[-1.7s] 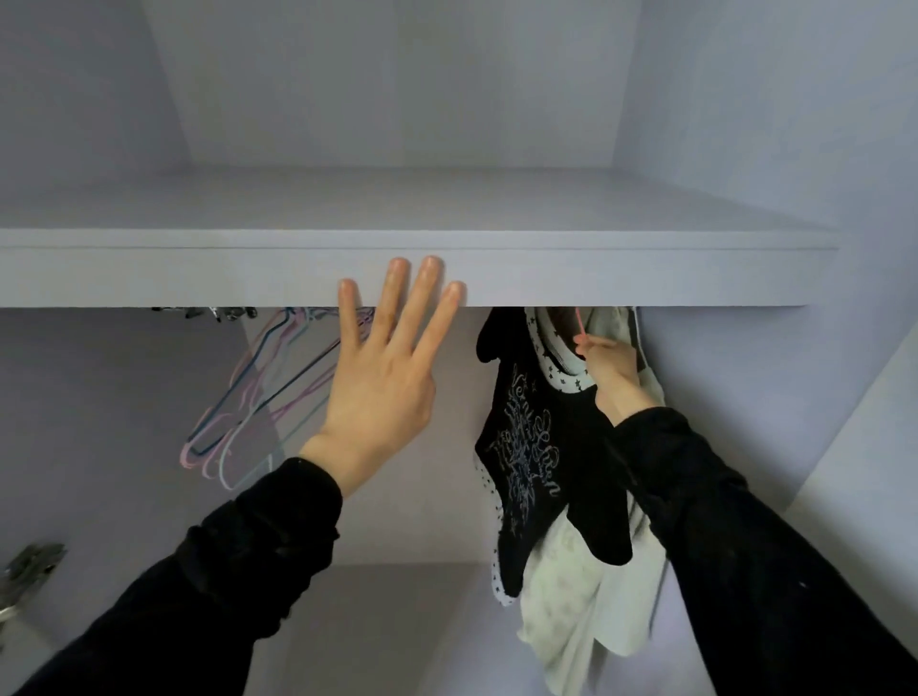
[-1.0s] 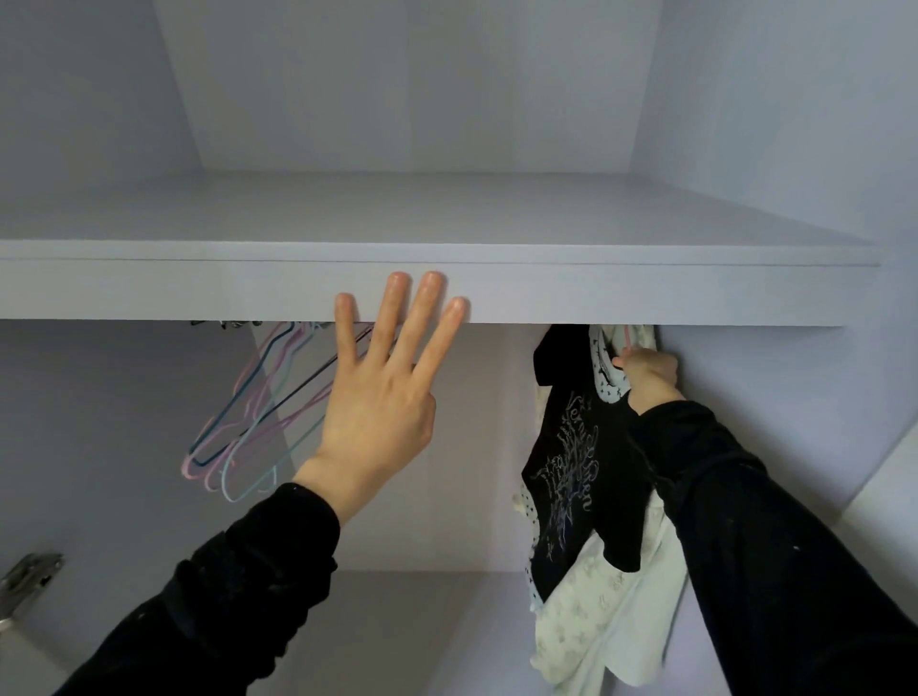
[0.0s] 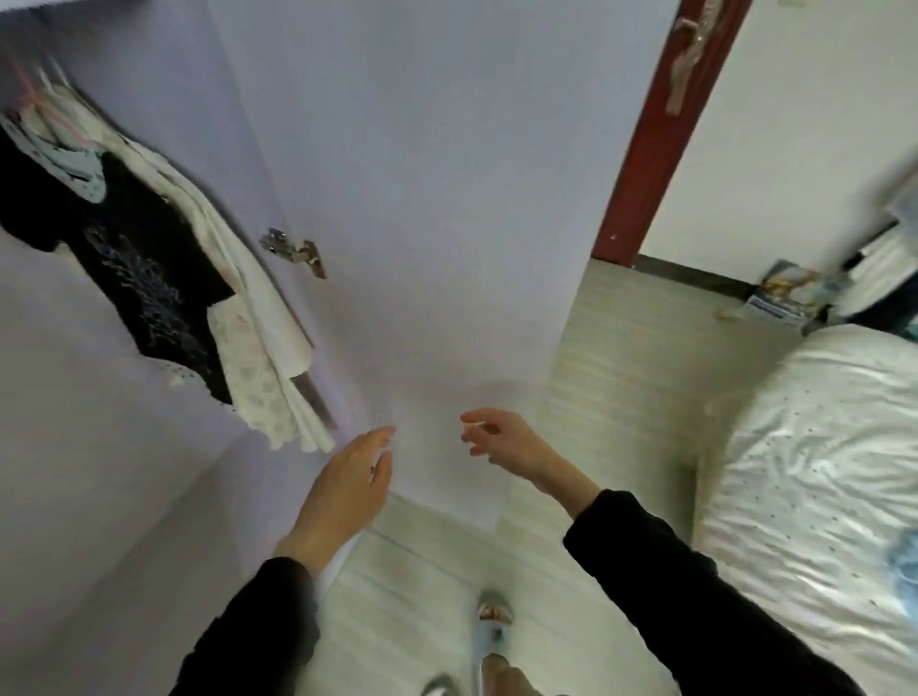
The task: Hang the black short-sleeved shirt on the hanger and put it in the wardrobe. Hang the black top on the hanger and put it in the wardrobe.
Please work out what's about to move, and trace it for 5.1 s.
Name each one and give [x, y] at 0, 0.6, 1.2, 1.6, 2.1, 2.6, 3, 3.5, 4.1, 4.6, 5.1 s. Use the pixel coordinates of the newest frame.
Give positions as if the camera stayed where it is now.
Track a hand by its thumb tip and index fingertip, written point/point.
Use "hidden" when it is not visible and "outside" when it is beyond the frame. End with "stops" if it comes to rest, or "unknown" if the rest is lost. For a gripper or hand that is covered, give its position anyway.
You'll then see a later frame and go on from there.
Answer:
plain black top with white label: hidden outside outside outside outside outside outside outside [840, 391] [672, 472] [513, 491]
left hand: [387, 451]/[393, 422] [830, 508]/[850, 494] outside outside outside outside outside outside [861, 354]/[854, 351] [812, 322]/[818, 336] [505, 361]/[498, 384]
right hand: [467, 428]/[460, 420] outside outside outside outside outside outside outside outside [752, 389]/[745, 379] [501, 398]/[496, 400]

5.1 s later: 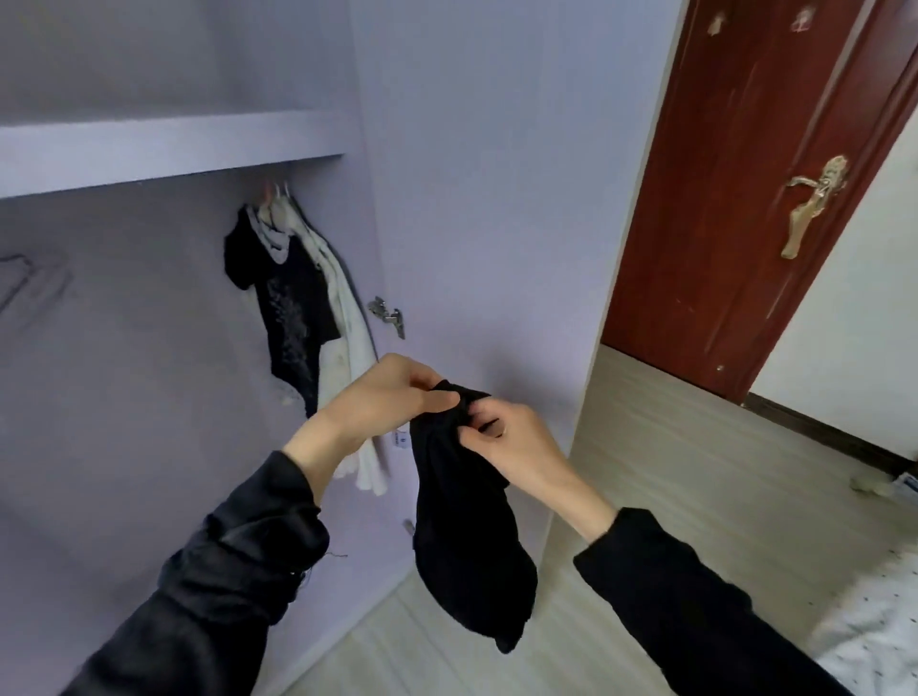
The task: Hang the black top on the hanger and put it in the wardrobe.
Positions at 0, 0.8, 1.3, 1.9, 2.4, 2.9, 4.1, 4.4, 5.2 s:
plain black top with white label: [466, 524] [227, 440] [216, 392] [91, 448] outside outside outside [29, 492] [99, 478]
light blue hanger: hidden outside outside outside outside outside [141, 300] [158, 296] [250, 371]
left hand: [456, 396]/[448, 412] [125, 371]/[105, 384] [113, 335]/[119, 340] outside outside outside outside outside [27, 383]/[25, 380]
right hand: [456, 429]/[451, 429] [235, 321]/[230, 329] [176, 298]/[170, 304] [149, 328]/[140, 332] [15, 377]/[28, 380] outside [123, 281]/[91, 269] [134, 267]/[99, 248] [214, 347]/[232, 361]

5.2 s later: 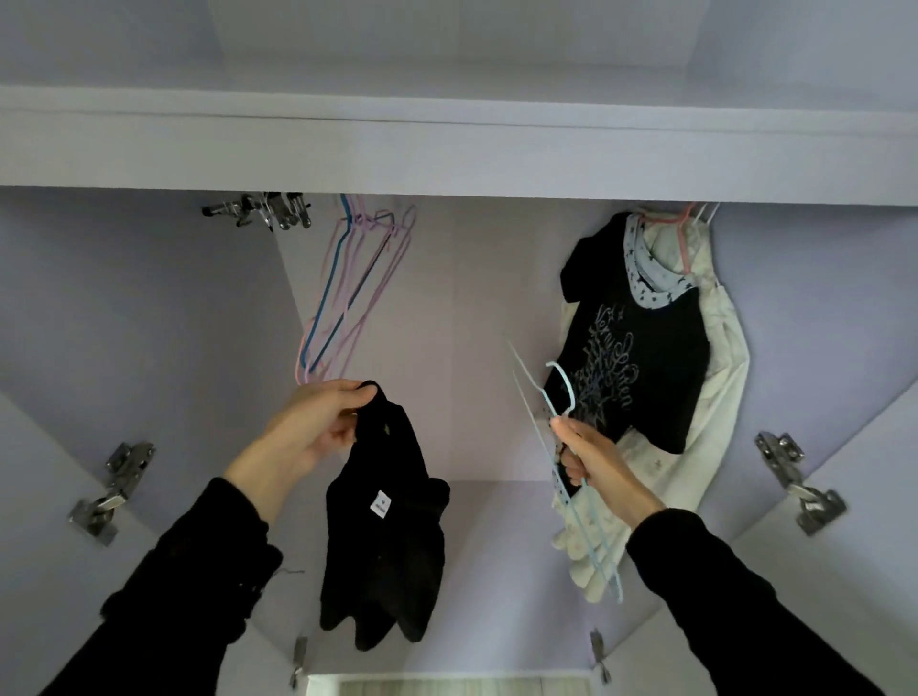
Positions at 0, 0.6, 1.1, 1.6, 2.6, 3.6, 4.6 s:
plain black top with white label: [384, 531] [405, 542] [363, 534] [407, 530] [360, 498] [418, 486] [438, 506]
light blue hanger: [565, 452] [511, 426] [510, 450] [475, 457] [386, 379] [387, 368] [417, 380]
left hand: [377, 393]/[377, 393] [384, 428]/[387, 426] [361, 407]/[366, 405] [447, 411]/[459, 418] [315, 359]/[324, 347] [322, 369]/[331, 357] [381, 373]/[394, 363]
right hand: [548, 416]/[556, 437] [586, 416]/[570, 430] [561, 410]/[545, 432] [465, 383]/[466, 419] [478, 540]/[481, 522] [566, 450]/[592, 464] [473, 403]/[457, 376]

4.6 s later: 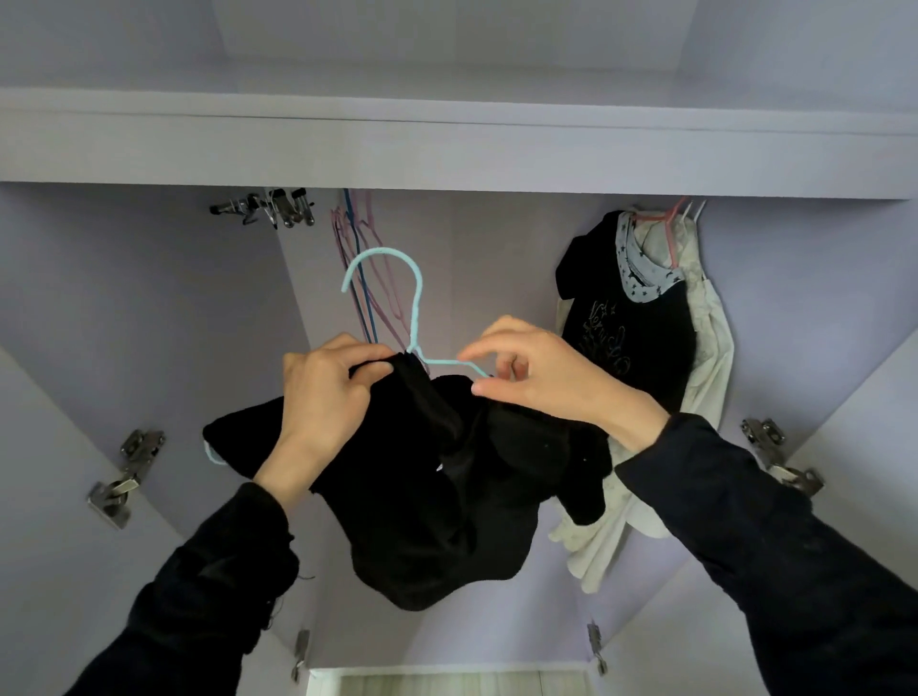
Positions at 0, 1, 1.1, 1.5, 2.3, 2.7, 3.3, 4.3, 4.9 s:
plain black top with white label: [438, 481] [451, 467] [452, 473] [504, 496] [526, 516] [576, 510] [590, 373] [607, 367] [608, 368]
light blue hanger: [416, 366] [476, 337] [479, 344] [528, 374] [574, 411] [622, 361] [628, 267] [659, 252] [661, 244]
left hand: [383, 357]/[394, 349] [340, 362]/[348, 358] [349, 371]/[357, 367] [392, 410]/[398, 397] [496, 420]/[505, 408] [536, 336]/[582, 292] [506, 250]/[597, 156] [499, 253]/[594, 159] [636, 429]/[632, 365]
right hand: [470, 385]/[454, 360] [555, 367]/[547, 373] [563, 376]/[552, 383] [607, 409]/[594, 411] [598, 420]/[582, 413] [642, 370]/[628, 369] [616, 275]/[609, 260] [661, 259]/[658, 258] [754, 445]/[736, 432]

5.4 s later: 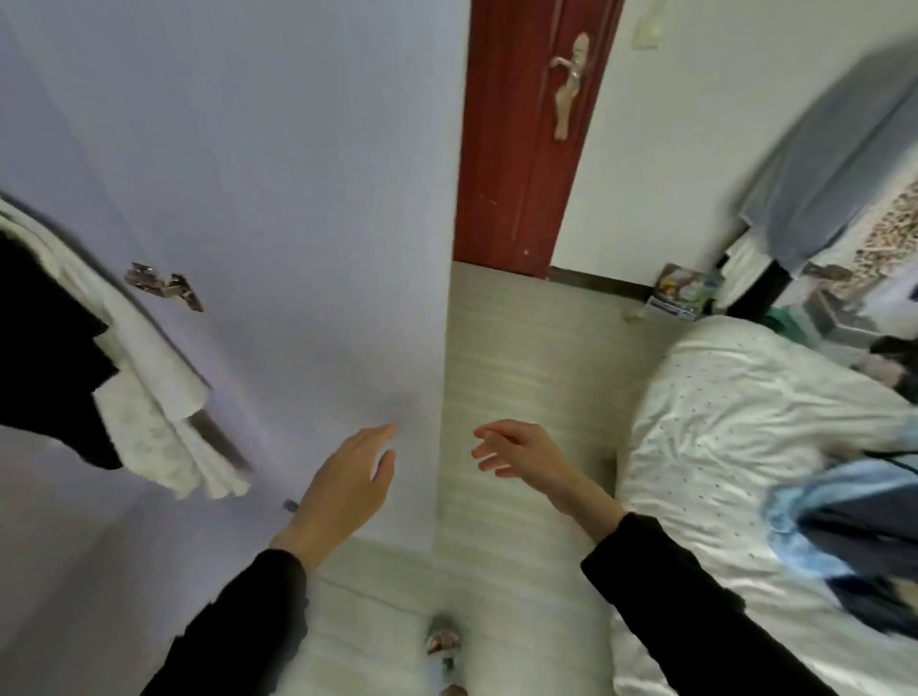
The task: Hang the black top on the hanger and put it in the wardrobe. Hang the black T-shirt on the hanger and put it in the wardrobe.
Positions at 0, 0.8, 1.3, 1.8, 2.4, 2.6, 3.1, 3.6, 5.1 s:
black T-shirt with pale blue graphic: [868, 528] [868, 528] outside outside outside [711, 433] [384, 551] [221, 621] outside
left hand: [391, 446]/[398, 417] [866, 506]/[872, 489] [908, 544]/[913, 536] outside [831, 304]/[837, 310] [648, 359]/[648, 362] [261, 550]/[272, 540] [4, 644]/outside outside
right hand: [483, 432]/[470, 435] outside outside outside outside [829, 339]/[793, 336] [437, 421]/[411, 435] [130, 413]/[98, 435] outside

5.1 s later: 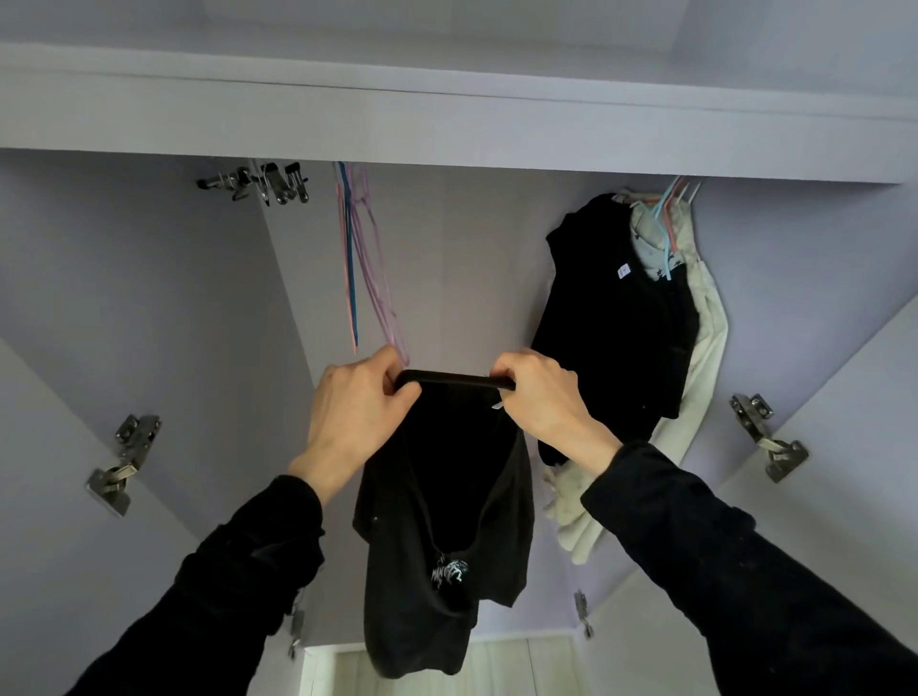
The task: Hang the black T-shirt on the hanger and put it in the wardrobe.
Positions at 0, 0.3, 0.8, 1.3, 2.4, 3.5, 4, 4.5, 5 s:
black T-shirt with pale blue graphic: [442, 517] [427, 483] [385, 464] [312, 497] [334, 506] [421, 550] [417, 541] [450, 505] [452, 490]
pink hanger: [376, 273] [376, 273] [376, 273] [376, 273] [476, 318] [583, 384] [569, 388] [506, 427] [543, 426]
left hand: [409, 375]/[394, 382] [361, 352]/[347, 368] [271, 374]/[271, 378] [300, 372]/[312, 374] [307, 391]/[318, 392] [400, 426]/[411, 423] [406, 409]/[414, 407] [360, 391]/[378, 385] [325, 375]/[339, 369]
right hand: [507, 384]/[492, 379] [519, 404]/[510, 392] [495, 378]/[484, 375] [410, 323]/[413, 316] [480, 364]/[494, 396] [595, 394]/[605, 446] [590, 388]/[600, 440] [539, 404]/[557, 448] [523, 411]/[555, 443]

